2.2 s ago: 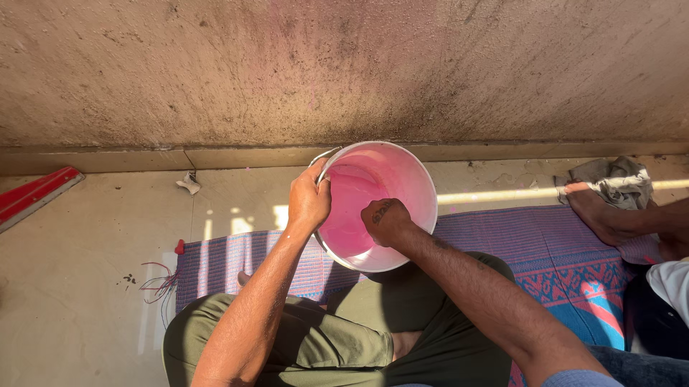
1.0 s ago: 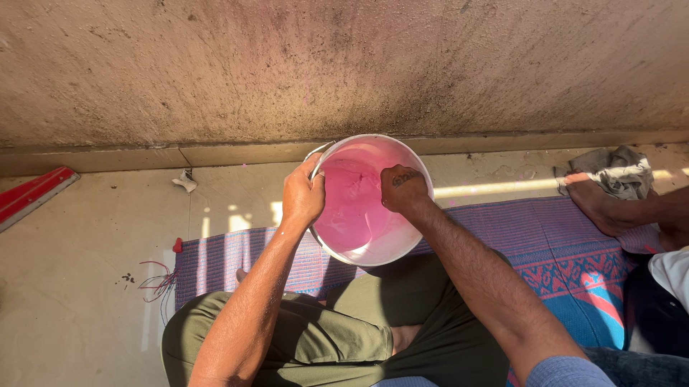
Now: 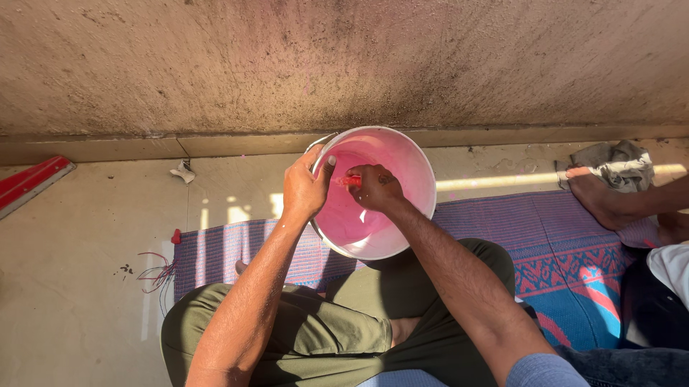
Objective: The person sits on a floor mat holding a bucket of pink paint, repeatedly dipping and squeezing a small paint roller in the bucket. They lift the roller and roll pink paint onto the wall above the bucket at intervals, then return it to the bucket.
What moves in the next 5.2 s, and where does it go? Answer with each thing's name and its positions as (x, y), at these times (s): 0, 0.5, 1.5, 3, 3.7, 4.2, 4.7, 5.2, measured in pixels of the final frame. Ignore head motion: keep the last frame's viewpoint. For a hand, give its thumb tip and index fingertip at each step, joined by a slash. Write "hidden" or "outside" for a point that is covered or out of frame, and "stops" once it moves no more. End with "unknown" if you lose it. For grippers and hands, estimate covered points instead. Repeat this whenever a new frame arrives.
white paint bucket: (372, 192) (372, 191) (372, 191) (372, 190) (373, 193) (368, 193) (353, 194) (355, 195)
red-handled stirring tool: (350, 181) hidden hidden hidden (351, 203) (369, 185) (359, 194) (350, 204)
left hand: (336, 158)/(330, 147) (339, 158)/(331, 148) (345, 155)/(328, 140) (345, 159)/(331, 143) (343, 165)/(331, 148) (332, 158)/(325, 145) (323, 156)/(307, 144) (318, 157)/(315, 150)
right hand: (350, 189)/(349, 175) (376, 199)/(378, 190) (382, 201)/(385, 191) (382, 201)/(382, 202) (351, 211)/(349, 198) (370, 191)/(367, 177) (337, 196)/(340, 189) (352, 218)/(350, 210)

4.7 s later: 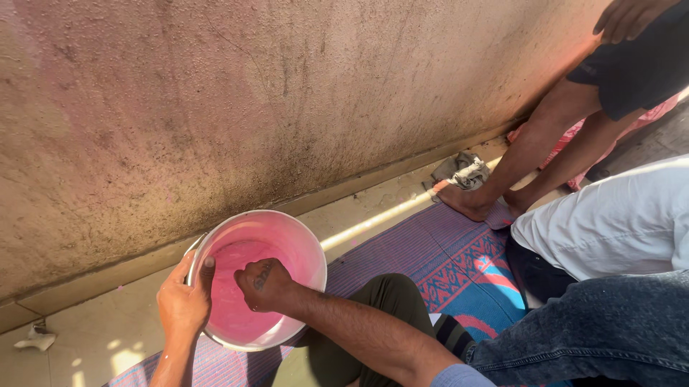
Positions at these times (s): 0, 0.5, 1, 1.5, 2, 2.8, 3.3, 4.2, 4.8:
white paint bucket: (259, 279) (262, 280) (270, 276) (272, 277) (274, 277) (274, 274) stops
red-handled stirring tool: (268, 277) (263, 290) (257, 302) (263, 250) hidden hidden (277, 299) (251, 279) (279, 288)
left hand: (213, 256)/(194, 250) (209, 259)/(205, 251) (205, 252)/(207, 247) (215, 253)/(217, 245) (210, 253)/(219, 246) (209, 252)/(215, 243) (207, 252)/(214, 244) (206, 253)/(209, 244) (206, 254)/(207, 246)
right hand: (245, 288)/(246, 281) (270, 303)/(266, 296) (271, 302)/(263, 303) (277, 255)/(276, 255) (286, 298)/(283, 293) (290, 261)/(288, 258) (285, 301)/(279, 297) (243, 287)/(241, 276) (280, 298)/(274, 286)

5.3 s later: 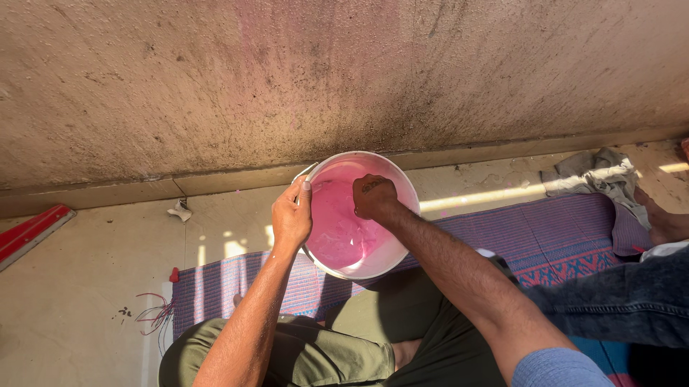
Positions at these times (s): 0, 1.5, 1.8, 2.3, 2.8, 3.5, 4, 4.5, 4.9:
white paint bucket: (358, 215) (354, 208) (348, 205) (314, 207) (279, 197) (298, 199) (302, 202) (311, 205) (317, 208)
red-handled stirring tool: hidden hidden (319, 213) (303, 233) (286, 234) (283, 189) (278, 221) (288, 223) (311, 185)
left hand: (308, 181)/(312, 173) (305, 183)/(303, 172) (293, 189)/(290, 178) (250, 213)/(254, 200) (215, 207)/(215, 196) (236, 200)/(233, 190) (240, 202)/(235, 192) (253, 201)/(248, 188) (260, 201)/(256, 188)
right hand: (358, 207)/(364, 192) (346, 209)/(339, 201) (331, 221)/(330, 221) (313, 235)/(305, 232) (299, 237)/(285, 231) (300, 194)/(298, 194) (288, 223)/(283, 221) (303, 227)/(289, 222) (324, 188)/(315, 186)

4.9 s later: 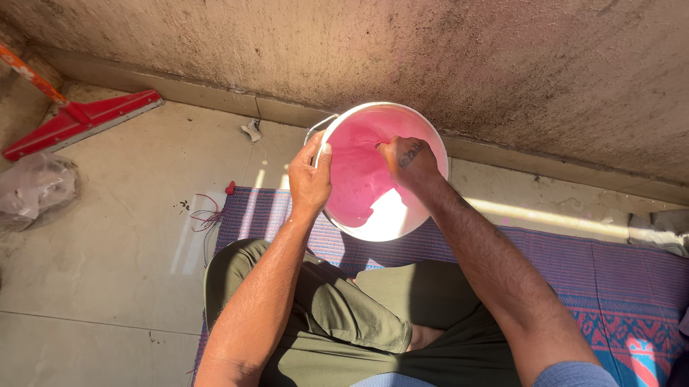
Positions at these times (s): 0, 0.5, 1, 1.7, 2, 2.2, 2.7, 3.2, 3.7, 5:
white paint bucket: (380, 171) (398, 184) (405, 182) (395, 176) (392, 172) (390, 172) (388, 170) (389, 170) (389, 169) (403, 164)
red-handled stirring tool: (379, 146) (377, 161) (375, 176) (369, 191) (367, 197) (365, 187) (370, 161) (379, 186) (396, 160) (386, 157)
left hand: (329, 145)/(329, 131) (356, 144)/(354, 130) (364, 146)/(364, 131) (347, 145)/(350, 131) (344, 145)/(347, 132) (341, 145)/(344, 132) (337, 145)/(340, 133) (337, 146)/(338, 132) (337, 144)/(340, 131) (348, 143)/(351, 131)
right hand: (391, 153)/(382, 149) (398, 201)/(396, 199) (384, 184)/(377, 177) (394, 201)/(393, 199) (370, 202)/(369, 199) (364, 192)/(364, 182) (370, 166)/(372, 159) (375, 193)/(379, 188) (399, 171)/(399, 160) (384, 156)/(387, 159)

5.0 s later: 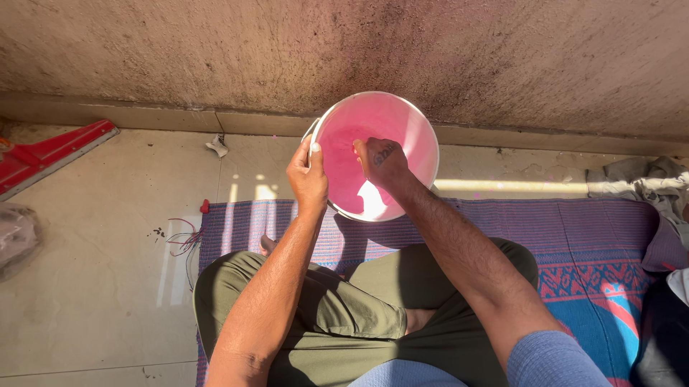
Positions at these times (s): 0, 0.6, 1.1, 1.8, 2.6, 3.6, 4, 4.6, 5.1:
white paint bucket: (374, 156) (372, 161) (344, 155) (339, 137) (359, 156) (342, 158) (359, 160) (371, 167) (380, 171)
red-handled stirring tool: (356, 152) (371, 187) (361, 161) hidden hidden (357, 165) (366, 166) (379, 168) (388, 178)
left hand: (317, 143)/(319, 132) (314, 148)/(314, 137) (294, 145)/(293, 133) (306, 96)/(307, 95) (312, 125)/(310, 117) (293, 140)/(294, 129) (306, 137)/(306, 126) (319, 148)/(315, 135) (329, 151)/(324, 137)
right hand: (355, 151)/(358, 153) (387, 189)/(387, 188) (370, 168)/(368, 164) (361, 166)/(366, 154) (367, 178)/(377, 169) (361, 172)/(360, 164) (372, 179)/(378, 174) (386, 176)/(389, 172) (393, 186)/(395, 178)

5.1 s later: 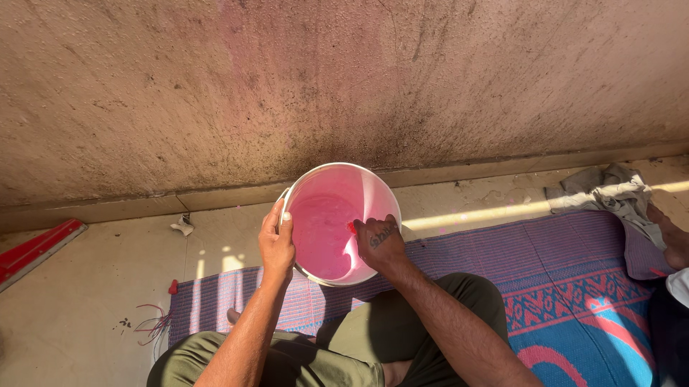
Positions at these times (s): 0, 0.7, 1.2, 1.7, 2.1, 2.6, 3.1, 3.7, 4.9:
white paint bucket: (340, 224) (335, 222) (336, 221) (323, 214) stops
red-handled stirring tool: (351, 228) (327, 244) (346, 217) (329, 209) (337, 193) (328, 199) (296, 184) hidden (315, 195)
left hand: (287, 213)/(283, 200) (279, 210)/(277, 198) (281, 213)/(278, 201) (269, 204)/(268, 194) (298, 203)/(292, 183) (329, 204)/(322, 194) (308, 188)/(289, 179) (313, 172)/(298, 163) (318, 194)/(309, 185)
right hand: (357, 236)/(357, 227) (333, 254)/(332, 239) (350, 225)/(351, 218) (330, 215)/(335, 206) (327, 191)/(336, 186) (317, 188)/(329, 185) (338, 174)/(341, 174) (340, 176)/(341, 179) (339, 181)/(340, 185)

